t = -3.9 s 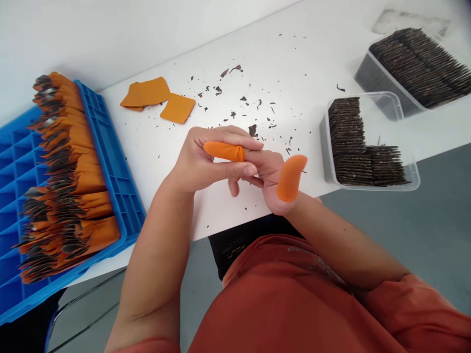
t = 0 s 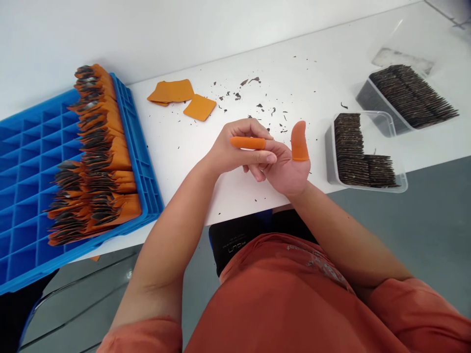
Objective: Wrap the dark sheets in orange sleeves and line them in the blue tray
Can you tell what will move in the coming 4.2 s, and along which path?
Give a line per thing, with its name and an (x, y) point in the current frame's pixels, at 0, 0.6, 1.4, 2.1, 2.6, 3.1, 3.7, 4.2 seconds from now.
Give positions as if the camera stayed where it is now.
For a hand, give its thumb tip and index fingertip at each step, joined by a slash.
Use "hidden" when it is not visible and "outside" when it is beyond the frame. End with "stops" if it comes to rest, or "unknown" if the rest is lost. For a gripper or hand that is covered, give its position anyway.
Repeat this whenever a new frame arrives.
orange foil-lined sleeve: (199, 108) (199, 108) (211, 92) (249, 124) (265, 129) (254, 140) (250, 132) (244, 127)
left hand: (277, 166)/(268, 142) (216, 100)/(186, 77) (194, 91)/(195, 96) (250, 115)/(238, 123) (271, 148)/(260, 118) (280, 155)/(261, 134) (270, 151)/(255, 121) (264, 145)/(246, 119)
right hand: (302, 119)/(234, 147) (286, 127)/(248, 144) (250, 133)/(246, 143) (253, 127)/(256, 134) (260, 125)/(273, 142) (255, 133)/(263, 148) (277, 123)/(267, 116) (292, 125)/(264, 141)

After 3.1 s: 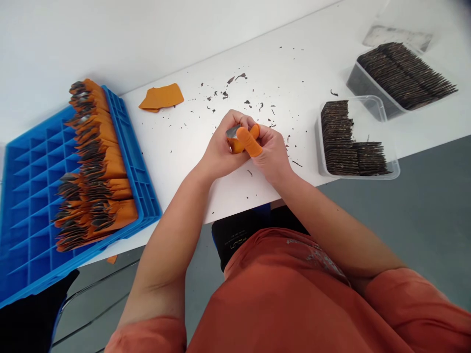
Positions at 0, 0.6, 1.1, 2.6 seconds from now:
orange foil-lined sleeve: (237, 139) (235, 131) (229, 127) (235, 126)
left hand: (265, 152)/(245, 132) (257, 148)/(239, 120) (251, 142)/(231, 118) (253, 142)/(230, 120)
right hand: (231, 133)/(249, 146) (256, 120)/(250, 114) (268, 121)/(248, 139) (271, 114)/(244, 130)

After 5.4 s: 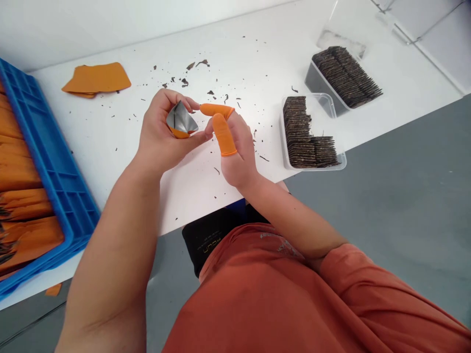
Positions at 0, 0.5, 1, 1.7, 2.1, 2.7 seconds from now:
orange foil-lined sleeve: (181, 121) (182, 121) (182, 122) (188, 124) (193, 127) (203, 151)
dark pressed sheet: hidden hidden hidden (323, 123) (275, 77) (207, 142)
left hand: (213, 137)/(187, 114) (212, 137)/(191, 114) (212, 139)/(188, 119) (211, 141)/(190, 121) (214, 145)/(196, 126) (222, 184)/(224, 151)

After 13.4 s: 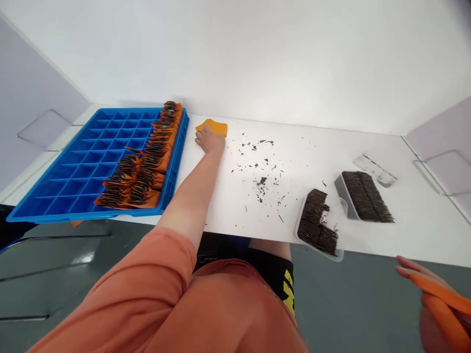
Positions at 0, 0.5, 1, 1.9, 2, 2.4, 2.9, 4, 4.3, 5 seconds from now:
orange foil-lined sleeve: (216, 127) (217, 127) (247, 147) (249, 160) (245, 161) (244, 148) (243, 168) (244, 163) (248, 162) (241, 160)
left hand: (221, 134)/(208, 125) (214, 134)/(209, 126) (245, 148)/(237, 152) (249, 159)/(246, 156) (251, 162)/(248, 157) (243, 146)/(245, 148) (257, 168)/(249, 166) unknown

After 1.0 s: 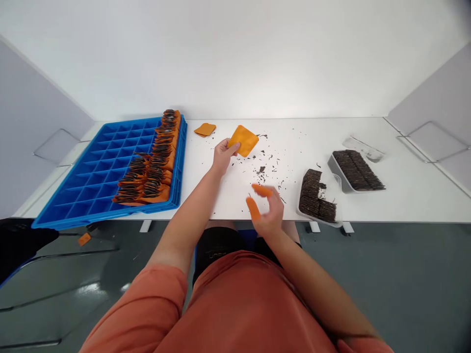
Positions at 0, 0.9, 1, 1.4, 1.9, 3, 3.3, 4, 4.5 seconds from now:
orange foil-lined sleeve: (244, 140) (246, 150) (243, 152) (241, 140) (243, 159) (243, 153) (246, 153) (239, 152) (241, 152)
left hand: (242, 143)/(235, 147) (247, 148)/(243, 148) (249, 150)/(246, 149) (240, 138)/(242, 142) (254, 157)/(247, 158) unknown
right hand: (251, 199)/(254, 189) (249, 156)/(251, 160) (244, 157)/(248, 162) (247, 153)/(253, 151) (251, 154)/(252, 151) (247, 151)/(247, 155) (246, 151)/(250, 158) (243, 152)/(243, 157) (245, 150)/(244, 159)

